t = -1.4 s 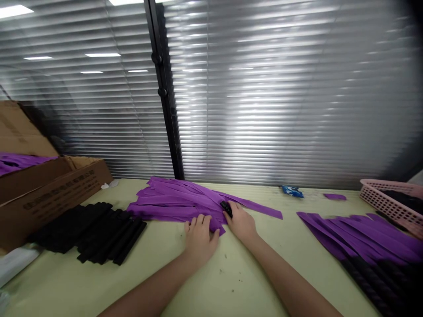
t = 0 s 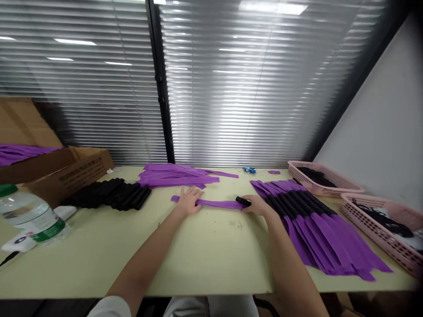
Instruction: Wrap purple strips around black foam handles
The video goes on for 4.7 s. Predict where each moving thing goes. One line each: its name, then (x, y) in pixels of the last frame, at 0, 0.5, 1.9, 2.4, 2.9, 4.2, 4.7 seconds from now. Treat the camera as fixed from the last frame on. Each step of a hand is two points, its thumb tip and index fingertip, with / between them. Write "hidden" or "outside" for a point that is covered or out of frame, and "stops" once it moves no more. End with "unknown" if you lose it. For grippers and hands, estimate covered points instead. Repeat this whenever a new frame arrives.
black foam handle: (243, 202) (242, 198) hidden (258, 193) hidden (191, 217) (199, 214)
purple fabric strip: (215, 203) (209, 204) hidden (213, 206) (214, 207) (221, 209) (223, 209)
left hand: (200, 206)/(204, 193) (202, 207)/(201, 202) unknown

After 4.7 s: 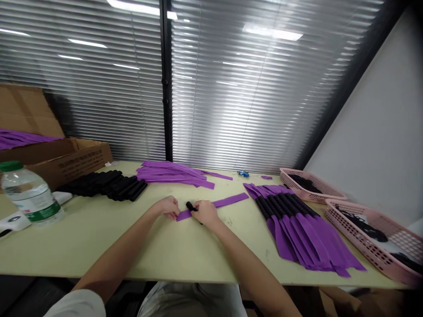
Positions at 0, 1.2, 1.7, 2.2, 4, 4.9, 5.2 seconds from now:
black foam handle: (192, 209) (226, 195) (244, 194) (247, 196) (201, 205) (227, 196) (234, 193)
left hand: (179, 216)/(177, 210) (197, 215)/(201, 208) (196, 214)/(203, 209) (195, 215)/(201, 207) (197, 215)/(201, 217) (196, 214)/(197, 219) (196, 214)/(196, 219)
right hand: (195, 212)/(194, 209) (227, 199)/(226, 195) (242, 195)/(246, 193) (249, 191)/(249, 193) (205, 206)/(204, 203) (229, 200)/(228, 196) (235, 196)/(235, 193)

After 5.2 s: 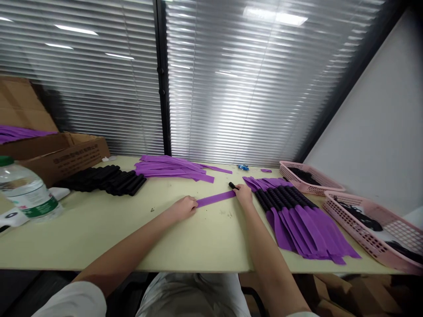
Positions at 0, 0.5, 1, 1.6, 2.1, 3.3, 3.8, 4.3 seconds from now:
black foam handle: (233, 187) (240, 187) (202, 197) (235, 186) (243, 184) (208, 194) (186, 207) (185, 208)
purple fabric strip: (211, 200) (212, 200) (214, 199) (213, 199) (213, 199) (207, 240) (197, 243) (204, 243)
left hand: (195, 207)/(196, 213) (195, 207)/(195, 212) (194, 208)/(196, 212) (195, 207)/(196, 211) (195, 207)/(196, 212) (198, 198)/(199, 201) (188, 200)/(188, 197) (183, 197)/(185, 196)
right hand: (235, 190)/(235, 187) (241, 188)/(241, 186) (203, 200)/(204, 196) (236, 189)/(236, 187) (244, 187)/(244, 184) (212, 197)/(209, 194) (187, 209)/(183, 206) (186, 209)/(181, 207)

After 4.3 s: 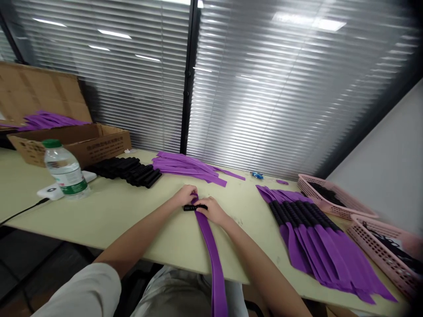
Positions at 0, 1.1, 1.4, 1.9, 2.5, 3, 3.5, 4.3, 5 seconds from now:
black foam handle: (196, 208) (218, 212) (226, 215) (230, 201) (236, 193) (243, 190) (249, 195) (248, 194) (254, 190)
purple fabric strip: (211, 247) (189, 193) (190, 194) (195, 191) (204, 197) (209, 197) (212, 197) (213, 196) (210, 194)
left hand: (194, 196)/(196, 196) (158, 166)/(160, 164) (159, 168)/(159, 167) (163, 173)/(161, 172) (175, 196)/(174, 191) (186, 198)/(185, 191) (188, 201)/(190, 196) (190, 199)/(190, 194) (189, 195)/(189, 190)
right hand: (197, 209)/(192, 206) (221, 213)/(216, 211) (228, 216)/(224, 213) (236, 203)/(231, 201) (241, 196)/(238, 193) (246, 195)/(244, 189) (248, 201)/(248, 197) (245, 198)/(247, 196) (248, 190)/(250, 193)

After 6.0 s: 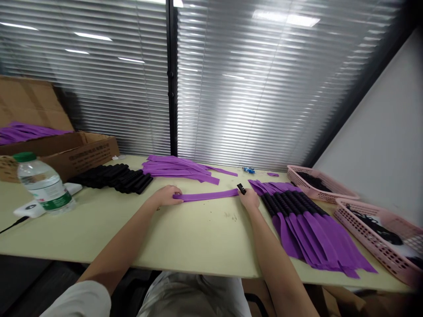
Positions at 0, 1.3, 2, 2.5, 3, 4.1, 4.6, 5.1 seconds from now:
black foam handle: (242, 189) (240, 189) (226, 190) (223, 193) (224, 192) (214, 193) (196, 198) (236, 188)
purple fabric strip: (206, 196) (199, 197) (194, 199) (192, 200) (194, 204) (201, 203) stops
left hand: (182, 201)/(181, 196) (164, 197)/(165, 196) (165, 199)/(161, 199) (170, 195)/(162, 200) (181, 206)/(174, 209) (181, 212)/(183, 208) stops
right hand: (239, 191)/(241, 193) (239, 192)/(241, 193) (229, 194)/(228, 186) (228, 196)/(223, 190) (229, 196)/(224, 190) (217, 197)/(216, 196) (200, 203)/(198, 202) (238, 191)/(237, 188)

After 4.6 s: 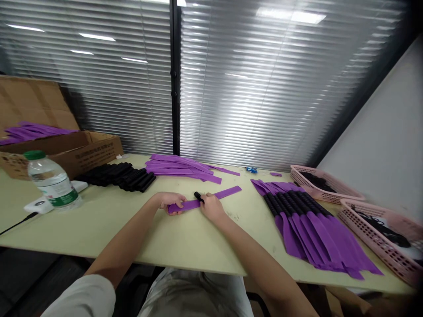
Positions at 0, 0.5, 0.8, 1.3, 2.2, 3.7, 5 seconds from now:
black foam handle: (199, 197) (239, 187) (231, 189) (199, 201) (236, 190) (216, 194) (243, 188)
right hand: (203, 202)/(201, 201) (241, 190)/(240, 188) (233, 192)/(232, 189) (201, 205)/(200, 202) (239, 193)/(238, 191) (218, 197)/(217, 195) (244, 191)/(243, 189)

